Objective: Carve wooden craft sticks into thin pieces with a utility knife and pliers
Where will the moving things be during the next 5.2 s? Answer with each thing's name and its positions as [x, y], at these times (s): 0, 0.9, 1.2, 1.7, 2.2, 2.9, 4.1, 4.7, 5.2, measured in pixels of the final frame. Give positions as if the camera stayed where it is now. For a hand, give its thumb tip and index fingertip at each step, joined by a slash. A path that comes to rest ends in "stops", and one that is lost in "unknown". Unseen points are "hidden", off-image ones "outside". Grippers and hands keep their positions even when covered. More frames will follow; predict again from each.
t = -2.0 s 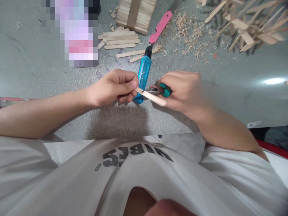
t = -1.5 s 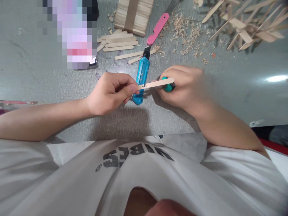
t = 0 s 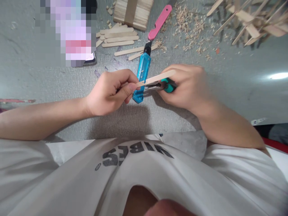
wooden craft stick with slot: [147, 82] [141, 85] [138, 90] [142, 84] [145, 91] [146, 93] [144, 93] [145, 93] [141, 98]
green-handled needle-nose pliers: [163, 85] [158, 88] [155, 95] [162, 85] [160, 89] [160, 90] [160, 91] [161, 93] [158, 95]
left hand: [137, 84]/[135, 94] [139, 97]/[135, 95] [144, 99]/[141, 95] [144, 82]/[134, 83] [139, 90]/[143, 91] [141, 89]/[142, 92] [142, 92]/[140, 94] [143, 91]/[139, 97] [142, 97]/[136, 96]
right hand: [157, 87]/[157, 86] [156, 90]/[158, 90] [157, 98]/[160, 95] [158, 88]/[159, 86] [157, 92]/[158, 92] [157, 93]/[156, 93] [157, 95]/[159, 95] [158, 96]/[161, 98] [158, 98]/[162, 99]

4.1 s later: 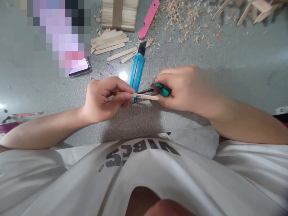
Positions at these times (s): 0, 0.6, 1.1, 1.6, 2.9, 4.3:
wooden craft stick with slot: [138, 95] [139, 95] [137, 100] [136, 91] [139, 99] [135, 104]
green-handled needle-nose pliers: [158, 90] [159, 92] [157, 94] [168, 69] [159, 92] [152, 93]
left hand: [135, 94]/[134, 97] [136, 94]/[133, 100] [138, 99]/[132, 99] [138, 95]/[132, 105] [135, 96]/[130, 106] [142, 102]/[131, 108]
right hand: [155, 94]/[158, 94] [157, 95]/[160, 96] [156, 96]/[161, 97] [166, 72]/[168, 76] [156, 95]/[160, 95] [141, 92]/[147, 93]

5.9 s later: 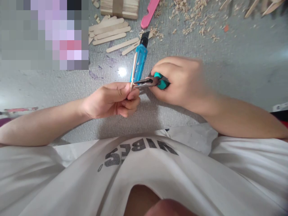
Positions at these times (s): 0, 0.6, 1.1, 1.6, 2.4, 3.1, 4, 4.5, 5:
wooden craft stick with slot: [133, 79] [128, 76] [125, 78] [130, 73] [131, 71] [130, 71] [130, 72] [131, 76] [128, 80]
green-handled needle-nose pliers: [154, 81] [152, 80] [151, 80] [153, 77] [156, 70] [157, 69] [153, 69] [155, 70] [152, 75]
left hand: [148, 87]/[127, 100] [146, 86]/[119, 100] [144, 87]/[121, 99] [130, 82]/[127, 94] [139, 83]/[136, 83] [135, 86]/[137, 77] [133, 86]/[131, 61] [139, 83]/[138, 63] [142, 94]/[132, 62]
right hand: [151, 82]/[148, 79] [150, 80]/[149, 74] [143, 75]/[151, 77] [152, 82]/[155, 79] [155, 72]/[156, 67] [149, 64]/[160, 67] [148, 74]/[152, 69] [152, 72]/[151, 67] [150, 77]/[149, 72]

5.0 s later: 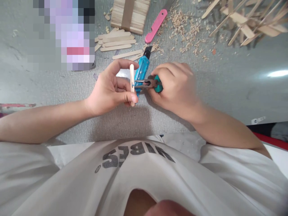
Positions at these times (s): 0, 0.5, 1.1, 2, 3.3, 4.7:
wooden craft stick with slot: [132, 85] [128, 88] [126, 88] [136, 97] [142, 87] [139, 83]
green-handled needle-nose pliers: [152, 83] [147, 88] [146, 89] [152, 92] [157, 86] [157, 81]
left hand: [145, 99]/[136, 70] [145, 103]/[132, 72] [145, 99]/[128, 77] [143, 80]/[128, 93] [145, 80]/[126, 91] outside
right hand: [150, 85]/[149, 80] [144, 90]/[146, 89] [141, 92]/[144, 94] [151, 95]/[153, 96] [155, 90]/[159, 90] [156, 80]/[160, 83]

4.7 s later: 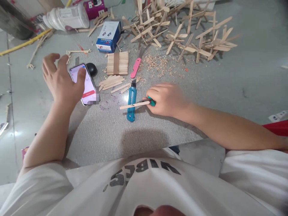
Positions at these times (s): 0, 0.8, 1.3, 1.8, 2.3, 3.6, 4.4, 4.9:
wooden craft stick with slot: [135, 105] [139, 107] [143, 112] [144, 111] [146, 114] [144, 116] [139, 113] [138, 116]
green-handled needle-nose pliers: [148, 101] [151, 101] [151, 105] [151, 104] [152, 106] [151, 107] [151, 105] [152, 108]
left hand: [86, 67]/[73, 56] [86, 95]/[81, 92] [87, 103]/[86, 104] [86, 102]/[86, 103] [93, 105]/[92, 104] [88, 105]/[89, 108] [134, 113]/[129, 122] [131, 117]/[127, 123]
right hand: [148, 100]/[152, 102] [147, 99]/[156, 102] [143, 103]/[153, 106] [143, 103]/[153, 106] [142, 104]/[153, 107] [143, 106]/[154, 108] [143, 100]/[151, 102] [145, 106]/[159, 104]

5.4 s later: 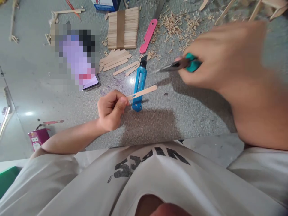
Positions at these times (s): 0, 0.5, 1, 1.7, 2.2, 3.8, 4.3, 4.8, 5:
wooden craft stick with slot: [135, 95] [138, 98] [137, 97] [142, 109] [143, 107] [139, 98] [135, 111] [138, 115] [140, 117]
green-handled needle-nose pliers: [162, 91] [161, 88] [161, 85] [166, 88] [167, 91] [161, 90] [160, 96] [159, 101] [160, 101]
left hand: [125, 96]/[125, 107] [132, 98]/[129, 108] [131, 97]/[131, 107] [131, 105]/[141, 105] [134, 106]/[139, 106] [136, 112]/[129, 77] [136, 113]/[142, 109] unknown

